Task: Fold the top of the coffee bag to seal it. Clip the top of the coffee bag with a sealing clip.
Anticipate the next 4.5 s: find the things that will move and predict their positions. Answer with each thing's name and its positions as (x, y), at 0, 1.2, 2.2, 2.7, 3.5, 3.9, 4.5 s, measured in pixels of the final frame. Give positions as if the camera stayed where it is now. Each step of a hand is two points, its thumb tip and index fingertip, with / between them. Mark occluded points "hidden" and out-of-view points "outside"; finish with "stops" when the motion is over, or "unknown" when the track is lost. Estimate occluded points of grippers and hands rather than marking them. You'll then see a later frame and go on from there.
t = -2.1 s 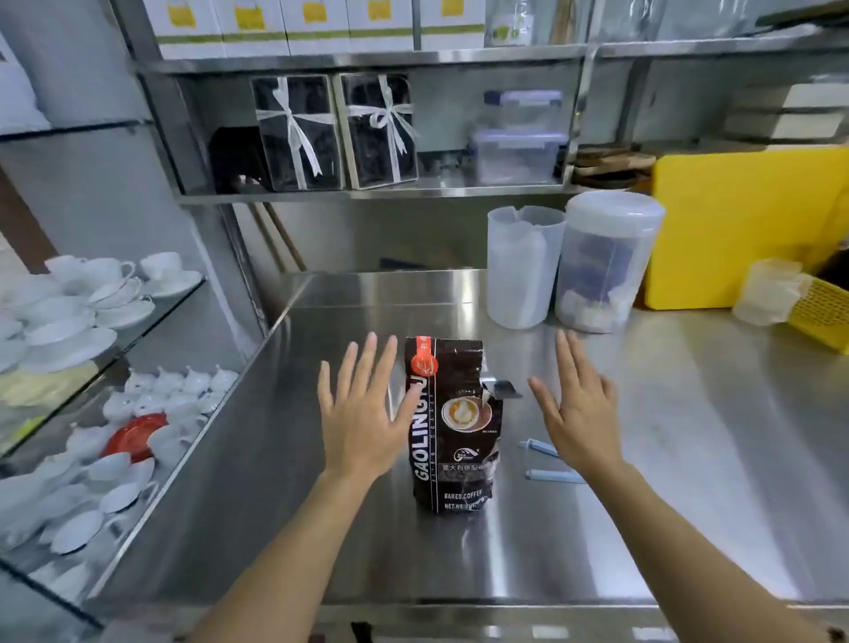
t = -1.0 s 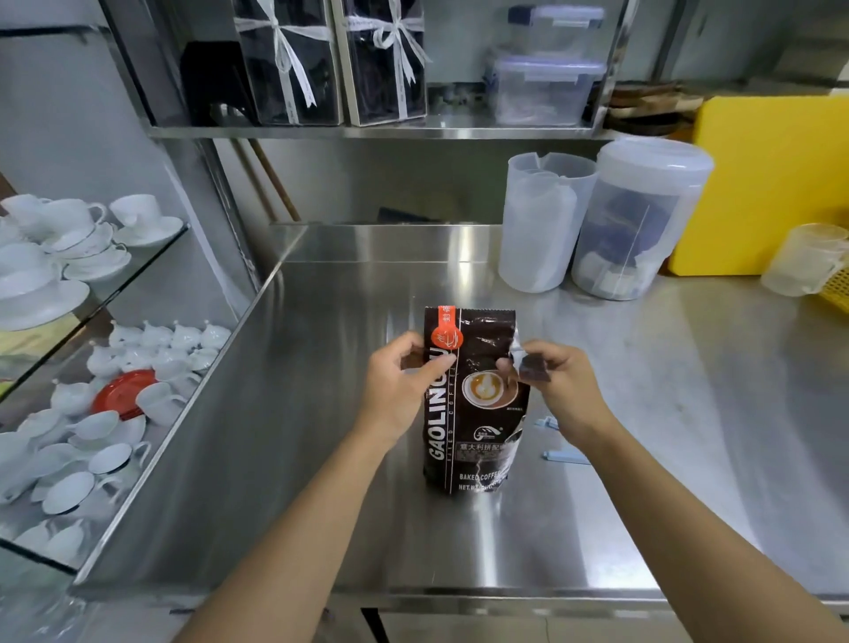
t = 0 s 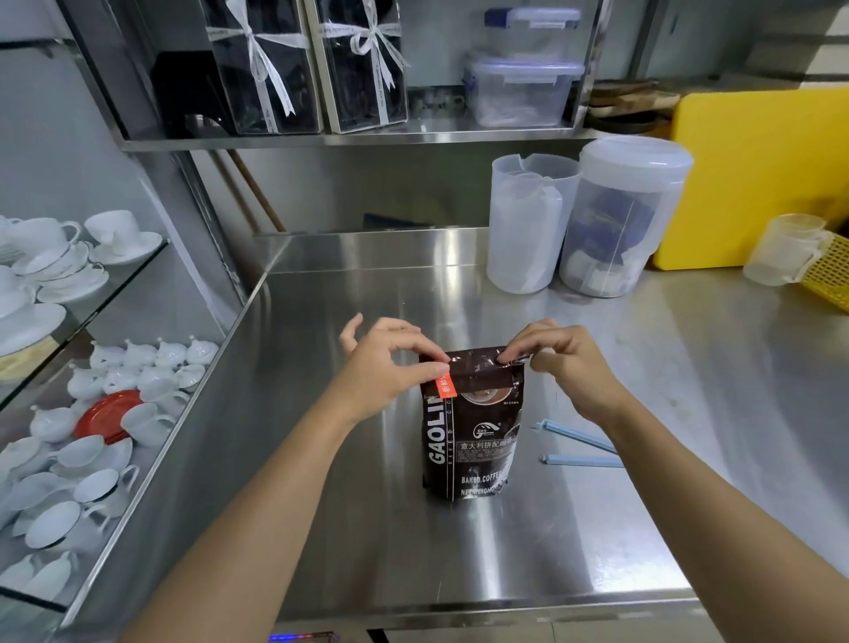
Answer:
dark brown coffee bag: (472, 424) (476, 429) (476, 418) (474, 417) (464, 401) stops
left hand: (453, 367)/(452, 363) (470, 349)/(469, 358) (447, 343)/(445, 346) (458, 356)/(444, 331) (444, 357)/(435, 347) (434, 337)/(433, 343) (430, 343)/(432, 347)
right hand: (526, 367)/(501, 358) (480, 354)/(482, 352) (498, 347)/(519, 350) (476, 336)/(483, 342) (473, 328)/(480, 336) (506, 319)/(506, 316) (600, 471)/(592, 460)

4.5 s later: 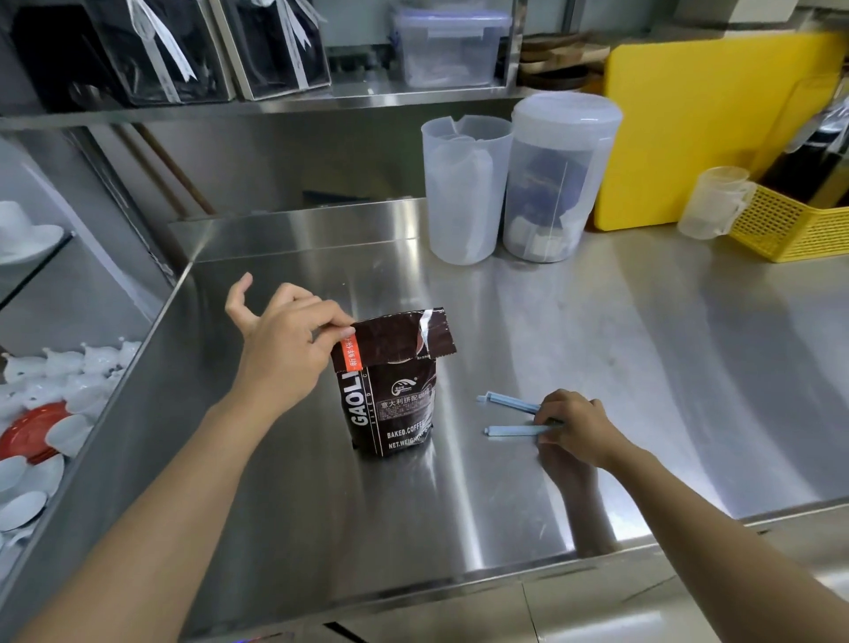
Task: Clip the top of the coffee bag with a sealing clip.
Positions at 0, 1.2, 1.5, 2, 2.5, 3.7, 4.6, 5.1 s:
light blue sealing clip: (525, 418) (407, 325) (387, 327) (371, 332) (378, 329) (376, 315) (390, 315) (371, 319)
left hand: (347, 324)/(349, 329) (347, 320)/(349, 325) (344, 318)/(345, 323) (346, 315)/(347, 324) (381, 300)/(378, 313) (368, 312)/(366, 317) (388, 295)/(385, 307) (351, 335)/(336, 315)
right hand: (542, 436)/(534, 427) (436, 344)/(423, 331) (415, 345)/(413, 328) (399, 338)/(388, 284) (393, 338)/(377, 297) (403, 322)/(406, 303) (398, 324)/(402, 312) (396, 325)/(400, 313)

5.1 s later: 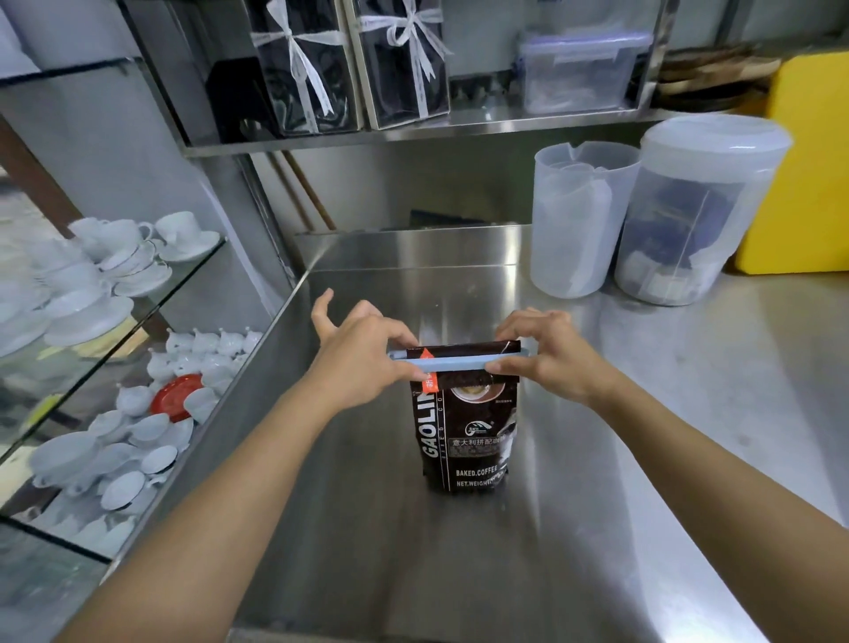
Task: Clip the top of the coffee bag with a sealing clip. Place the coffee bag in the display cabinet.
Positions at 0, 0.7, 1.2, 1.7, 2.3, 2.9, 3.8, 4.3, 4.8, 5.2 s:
dark brown coffee bag: (466, 422) (459, 424) (453, 425) (450, 426) (447, 425) (450, 417) (464, 417) (455, 435) (257, 545) hidden
light blue sealing clip: (458, 361) (444, 362) (426, 361) (448, 359) (456, 361) (449, 361) (458, 359) (435, 357) (203, 437) hidden
left hand: (436, 369)/(425, 346) (424, 370)/(408, 346) (414, 365)/(402, 353) (389, 365)/(379, 372) (383, 379)/(383, 396) (393, 370)/(392, 373) (430, 408)/(418, 423) (405, 412)/(400, 430) (176, 532)/(171, 568) unknown
right hand: (483, 365)/(488, 353) (445, 357)/(453, 344) (407, 363)/(418, 350) (422, 362)/(427, 350) (423, 367)/(429, 354) (466, 323)/(472, 295) (505, 396)/(515, 401) (489, 399)/(504, 410) (311, 470)/(323, 494) unknown

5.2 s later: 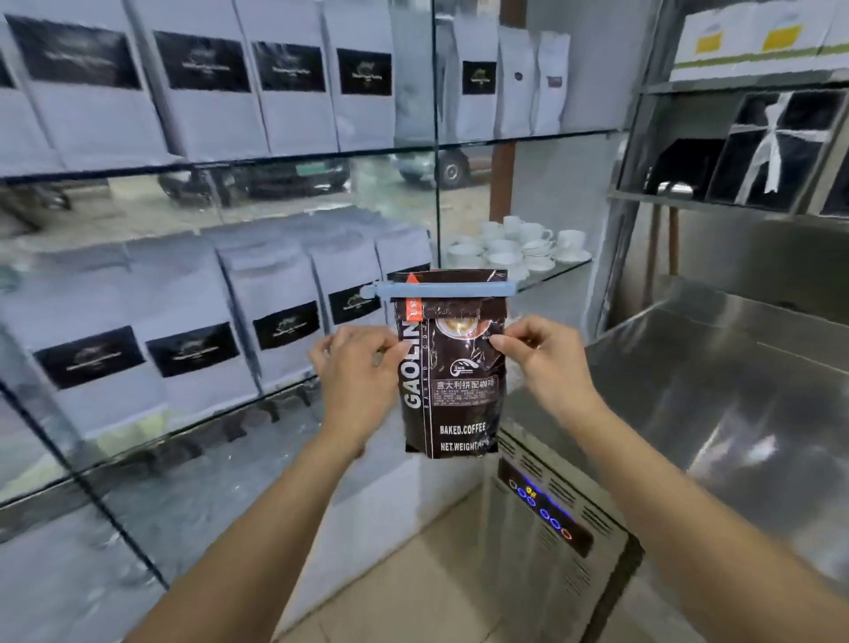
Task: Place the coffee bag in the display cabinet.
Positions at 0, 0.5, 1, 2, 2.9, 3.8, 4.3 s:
dark brown coffee bag: (450, 366) outside outside outside outside outside outside
light blue sealing clip: (439, 289) outside outside outside outside outside outside
left hand: (409, 336)/(409, 350) outside outside outside outside outside outside
right hand: (490, 339)/(498, 349) (37, 288)/(42, 298) outside outside outside outside outside

